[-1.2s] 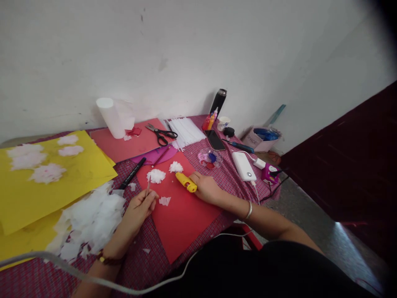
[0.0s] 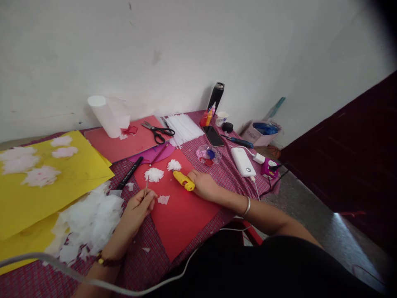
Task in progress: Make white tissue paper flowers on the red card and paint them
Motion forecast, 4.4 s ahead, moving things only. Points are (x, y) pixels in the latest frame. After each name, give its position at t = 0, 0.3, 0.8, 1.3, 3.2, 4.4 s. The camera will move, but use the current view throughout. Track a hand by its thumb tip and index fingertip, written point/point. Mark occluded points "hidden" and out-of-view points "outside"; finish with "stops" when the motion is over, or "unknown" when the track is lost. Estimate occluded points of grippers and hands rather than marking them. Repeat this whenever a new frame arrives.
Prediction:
yellow hot glue gun: (184, 181) (185, 182) (186, 181) (188, 182) (239, 151) (246, 154)
thin wooden paintbrush: (146, 187) (146, 188) (146, 187) (146, 188) (148, 193) (189, 176)
left hand: (155, 191)/(154, 199) (155, 192)/(154, 199) (156, 191)/(155, 198) (156, 192)/(155, 199) (158, 199)/(154, 201) (171, 192)/(165, 195)
right hand: (189, 183)/(190, 181) (190, 183)/(190, 181) (192, 184)/(192, 181) (192, 184)/(192, 181) (244, 157)/(246, 154) (185, 181)/(183, 181)

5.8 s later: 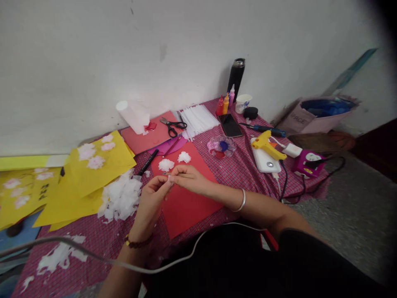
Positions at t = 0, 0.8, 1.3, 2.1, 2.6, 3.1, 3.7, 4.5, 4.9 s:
thin wooden paintbrush: (183, 175) (187, 174) (188, 170) (187, 183) (192, 167) (188, 166) (188, 170) (195, 169) (195, 168)
small white tissue square: (169, 178) (164, 176) (161, 177) (168, 189) hidden hidden hidden hidden hidden
left hand: (173, 181)/(170, 185) (167, 177)/(163, 177) (159, 178)/(159, 179) (173, 198)/(168, 179) (175, 192)/(180, 190) (175, 193)/(179, 190) (175, 193)/(180, 191) (133, 177)/(133, 176) (130, 167)/(129, 168)
right hand: (167, 179)/(173, 181) (183, 178)/(176, 182) (185, 171)/(181, 174) (187, 175)/(182, 181) (188, 170)/(185, 170) (185, 172)/(183, 170) (188, 174)/(184, 174) (186, 171)/(184, 177) (187, 170)/(184, 175)

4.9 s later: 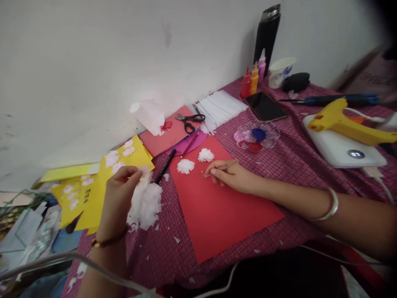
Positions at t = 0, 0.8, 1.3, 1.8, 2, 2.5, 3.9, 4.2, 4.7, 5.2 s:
thin wooden paintbrush: (220, 168) (216, 180) (217, 177) (214, 176) (214, 178) (215, 174) (215, 165) (226, 164) (220, 169) (220, 170)
small white tissue square: (144, 172) (189, 180) (186, 178) (183, 182) (186, 185) (200, 189) hidden hidden hidden hidden
left hand: (144, 171)/(144, 173) (193, 182)/(189, 178) (184, 182)/(176, 170) (181, 181)/(180, 180) (186, 184)/(185, 182) (198, 195)/(201, 193) (212, 200)/(213, 200) (212, 201)/(215, 203) (148, 200)/(149, 202) (141, 191)/(139, 195)
right hand: (211, 171)/(207, 178) (209, 183)/(199, 184) (209, 178)/(199, 179) (207, 180)/(199, 179) (206, 183)/(199, 180) (210, 172)/(208, 177) (214, 174)/(206, 172) (214, 166)/(213, 174) (207, 173)/(208, 183) (208, 175)/(209, 184)

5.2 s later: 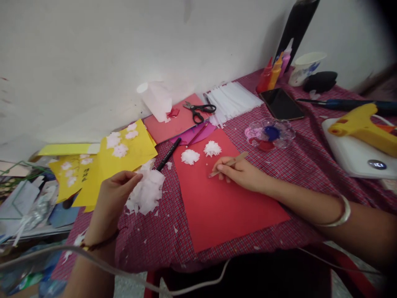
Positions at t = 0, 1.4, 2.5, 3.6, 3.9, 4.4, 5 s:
small white tissue square: (143, 174) (196, 172) (209, 181) hidden hidden hidden hidden
left hand: (143, 175)/(140, 180) (191, 167)/(194, 170) (207, 186)/(206, 183) (215, 193)/(220, 193) (216, 194)/(221, 195) (215, 197)/(220, 198) (138, 168)/(140, 165)
right hand: (216, 167)/(214, 177) (218, 169)/(209, 170) (218, 170)/(214, 176) (224, 168)/(215, 166) (223, 168)/(214, 164) (220, 165)/(219, 174) (215, 163)/(216, 172)

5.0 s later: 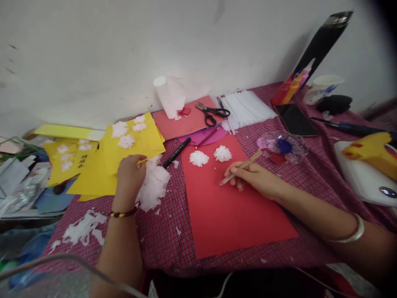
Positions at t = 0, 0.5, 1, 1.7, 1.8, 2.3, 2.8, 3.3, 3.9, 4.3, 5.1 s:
thin wooden paintbrush: (241, 167) (245, 168) (243, 172) (244, 176) (243, 176) (242, 174) (242, 176) (244, 184) (250, 168) (260, 151) (240, 165)
small white tissue square: hidden (156, 158) (204, 176) (203, 179) (204, 180) (207, 180) (211, 182) (212, 193) (233, 187) (234, 159) (225, 161)
left hand: (143, 162)/(145, 159) (153, 155)/(156, 158) (201, 173)/(201, 183) (208, 182)/(204, 175) (209, 183)/(205, 175) (203, 179)/(198, 166) (209, 182)/(206, 180) (215, 193)/(212, 195) (213, 194)/(217, 190) (222, 163)/(219, 162) (219, 156)/(216, 162)
right hand: (228, 169)/(226, 178) (230, 170)/(228, 178) (233, 175)/(221, 175) (235, 179)/(221, 177) (233, 179)/(219, 178) (233, 176)/(220, 175) (231, 180)/(220, 177) (233, 194)/(227, 191) (244, 169)/(239, 174) (245, 151)/(243, 153) (234, 165)/(225, 165)

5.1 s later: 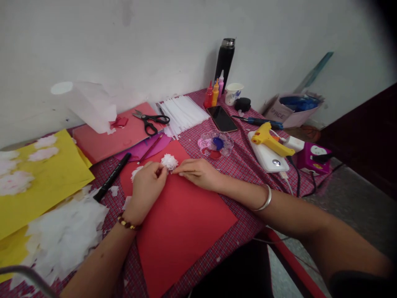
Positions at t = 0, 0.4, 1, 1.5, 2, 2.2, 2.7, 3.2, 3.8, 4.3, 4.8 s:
thin wooden paintbrush: (185, 172) (180, 170) (189, 174) (188, 172) (186, 163) (186, 162) (203, 156) (205, 180) (216, 169) (220, 161) (210, 168)
right hand: (179, 174)/(171, 176) (179, 179)/(172, 180) (175, 182)/(177, 194) (175, 181)/(178, 193) (176, 174)/(179, 185) (177, 170)/(178, 180) (188, 160)/(182, 166) (190, 180)/(187, 184) (201, 166)/(196, 173) (206, 158)/(201, 169) (199, 168)/(196, 177)

